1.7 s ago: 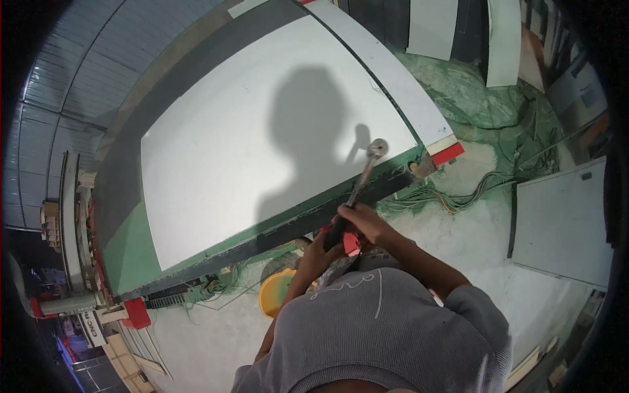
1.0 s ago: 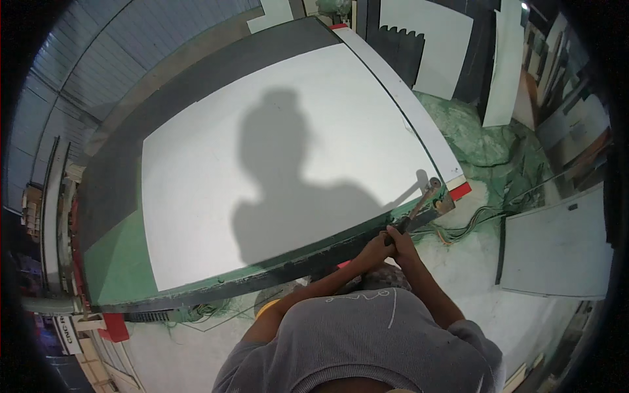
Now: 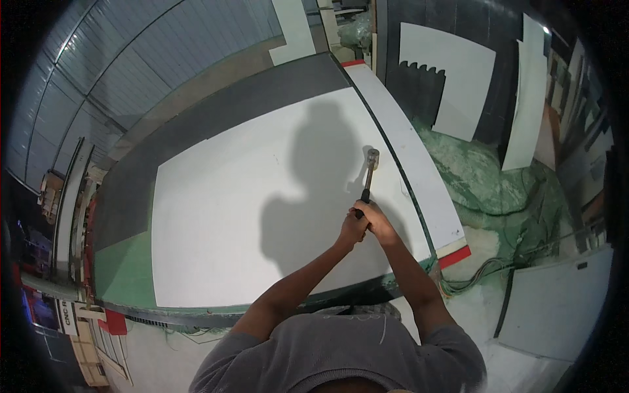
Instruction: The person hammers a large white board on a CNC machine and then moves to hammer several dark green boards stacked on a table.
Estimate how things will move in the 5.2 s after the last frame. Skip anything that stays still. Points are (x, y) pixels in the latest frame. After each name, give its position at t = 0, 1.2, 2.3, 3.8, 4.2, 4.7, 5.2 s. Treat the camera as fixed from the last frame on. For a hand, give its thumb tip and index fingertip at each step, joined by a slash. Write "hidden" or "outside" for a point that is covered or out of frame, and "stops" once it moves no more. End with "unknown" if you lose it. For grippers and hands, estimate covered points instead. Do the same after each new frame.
metal mallet with black grip: (368, 184) (286, 107) (194, 169) (159, 246) (197, 232) (249, 212) (340, 187)
left hand: (370, 211)/(366, 221) (301, 123)/(299, 128) (203, 179)/(209, 185) (175, 253)/(181, 258) (212, 250)/(215, 255) (257, 242)/(258, 248) (335, 221)/(329, 221)
right hand: (357, 202)/(354, 208) (291, 123)/(293, 124) (197, 182)/(202, 182) (169, 260)/(178, 260) (202, 258)/(209, 259) (247, 249)/(256, 246) (323, 225)/(326, 223)

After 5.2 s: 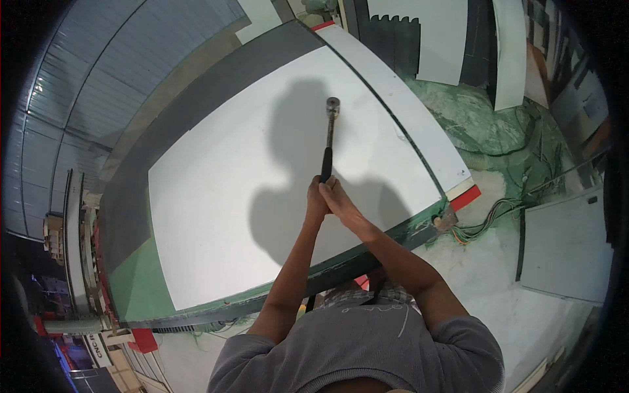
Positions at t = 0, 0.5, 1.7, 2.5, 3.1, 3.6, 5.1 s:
metal mallet with black grip: (329, 142) (374, 161) (290, 302) (220, 321) (186, 323) (196, 322) (382, 277)
left hand: (332, 178)/(327, 181) (372, 200)/(362, 201) (303, 340)/(301, 335) (243, 343)/(250, 343) (203, 332)/(209, 331) (215, 333)/(221, 331) (392, 314)/(383, 306)
right hand: (320, 185)/(323, 183) (383, 157)/(374, 165) (287, 294)/(289, 300) (217, 318)/(222, 320) (238, 292)/(244, 290) (243, 295)/(247, 293) (377, 266)/(368, 269)

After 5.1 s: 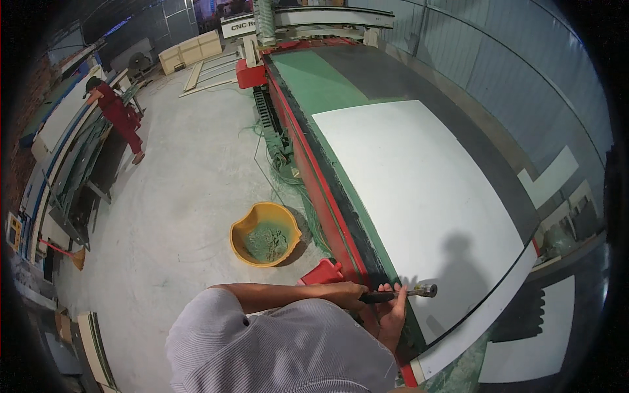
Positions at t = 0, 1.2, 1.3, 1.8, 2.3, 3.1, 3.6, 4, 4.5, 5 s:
metal mallet with black grip: (395, 295) (345, 346) (349, 348) (374, 381) (419, 382) (404, 377) outside (455, 390) (484, 366) (508, 300)
left hand: (361, 306)/(362, 299) (298, 327)/(307, 320) (302, 333)/(309, 325) (335, 368)/(341, 358) outside/(389, 381) (393, 339)/(401, 326) (444, 325)/(447, 309) (442, 314)/(440, 303) (444, 317)/(441, 307) (430, 310)/(418, 307)
right hand: (408, 289)/(396, 285) (351, 341)/(345, 337) (356, 345)/(353, 340) (375, 376)/(381, 373) (396, 382)/(401, 378) (378, 388)/(390, 384) outside outside (480, 385)/(481, 377) (504, 317)/(503, 313)

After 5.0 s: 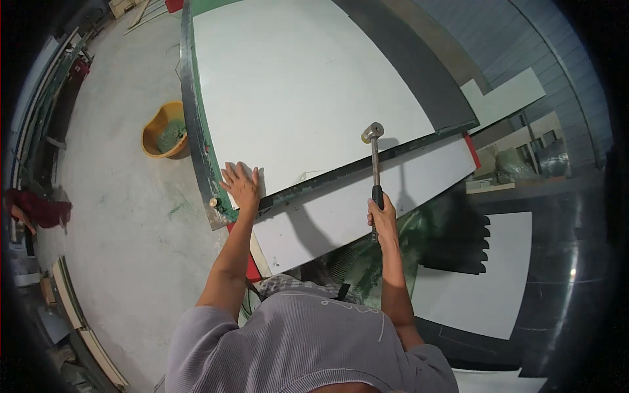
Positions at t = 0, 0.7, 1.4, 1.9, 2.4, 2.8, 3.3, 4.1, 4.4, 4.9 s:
metal mallet with black grip: (376, 178) (428, 143) (379, 166) (285, 201) (287, 204) (282, 205) (252, 184) (204, 130) (207, 127) (200, 120)
left hand: (255, 171)/(238, 164) (249, 173)/(232, 167) (249, 187)/(227, 184) (214, 367)/(216, 371) (200, 310)/(202, 310) (161, 286)/(162, 291) (145, 213)/(147, 216) (125, 148)/(127, 154) (133, 135)/(135, 141) (131, 151)/(130, 157)
right hand: (369, 203)/(371, 197) (423, 154)/(424, 157) (377, 176)/(377, 178) (281, 210)/(285, 208) (283, 217)/(288, 220) (274, 229)/(279, 233) (239, 202)/(243, 209) (206, 128)/(202, 131) (207, 126)/(203, 131) (192, 125)/(192, 132)

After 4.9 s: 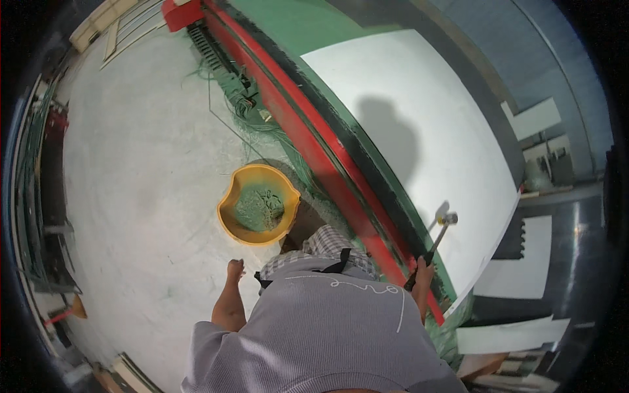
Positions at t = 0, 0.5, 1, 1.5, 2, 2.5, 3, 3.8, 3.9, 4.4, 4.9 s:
metal mallet with black grip: (432, 250) (400, 168) (381, 125) (350, 75) (386, 60) (421, 37) (449, 66) (461, 128) (454, 133) (433, 164) (412, 192)
left hand: (242, 259)/(243, 266) (285, 180)/(281, 181) (311, 126)/(300, 119) (315, 66)/(307, 54) (326, 71)/(321, 56) (329, 68)/(321, 57) (324, 69)/(319, 57) (325, 67)/(320, 56) (325, 67)/(321, 56) (322, 66)/(320, 55) (356, 71)/(354, 58)
right hand: (422, 254)/(421, 259) (394, 187)/(394, 191) (383, 144)/(383, 146) (355, 86)/(356, 90) (387, 68)/(388, 73) (414, 40)/(414, 45) (443, 67)/(443, 71) (454, 132)/(453, 136) (448, 137)/(446, 142) (426, 171)/(427, 177) (405, 211)/(405, 215)

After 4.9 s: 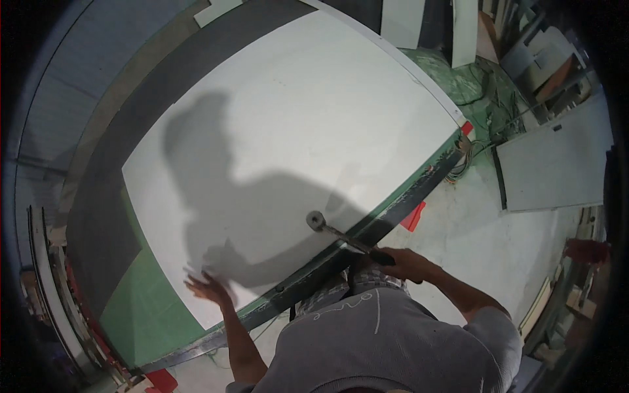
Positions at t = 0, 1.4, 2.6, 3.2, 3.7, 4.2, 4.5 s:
metal mallet with black grip: (354, 243) (454, 150) (318, 30) (260, 60) (221, 106) (252, 156) (278, 142)
left hand: (203, 273)/(188, 275) (261, 207)/(242, 208) stops
right hand: (382, 269)/(380, 250) (450, 160)/(451, 165) (313, 35)/(319, 38) (264, 70)/(269, 69) (228, 115)/(232, 114) (270, 163)/(269, 160) (295, 157)/(294, 154)

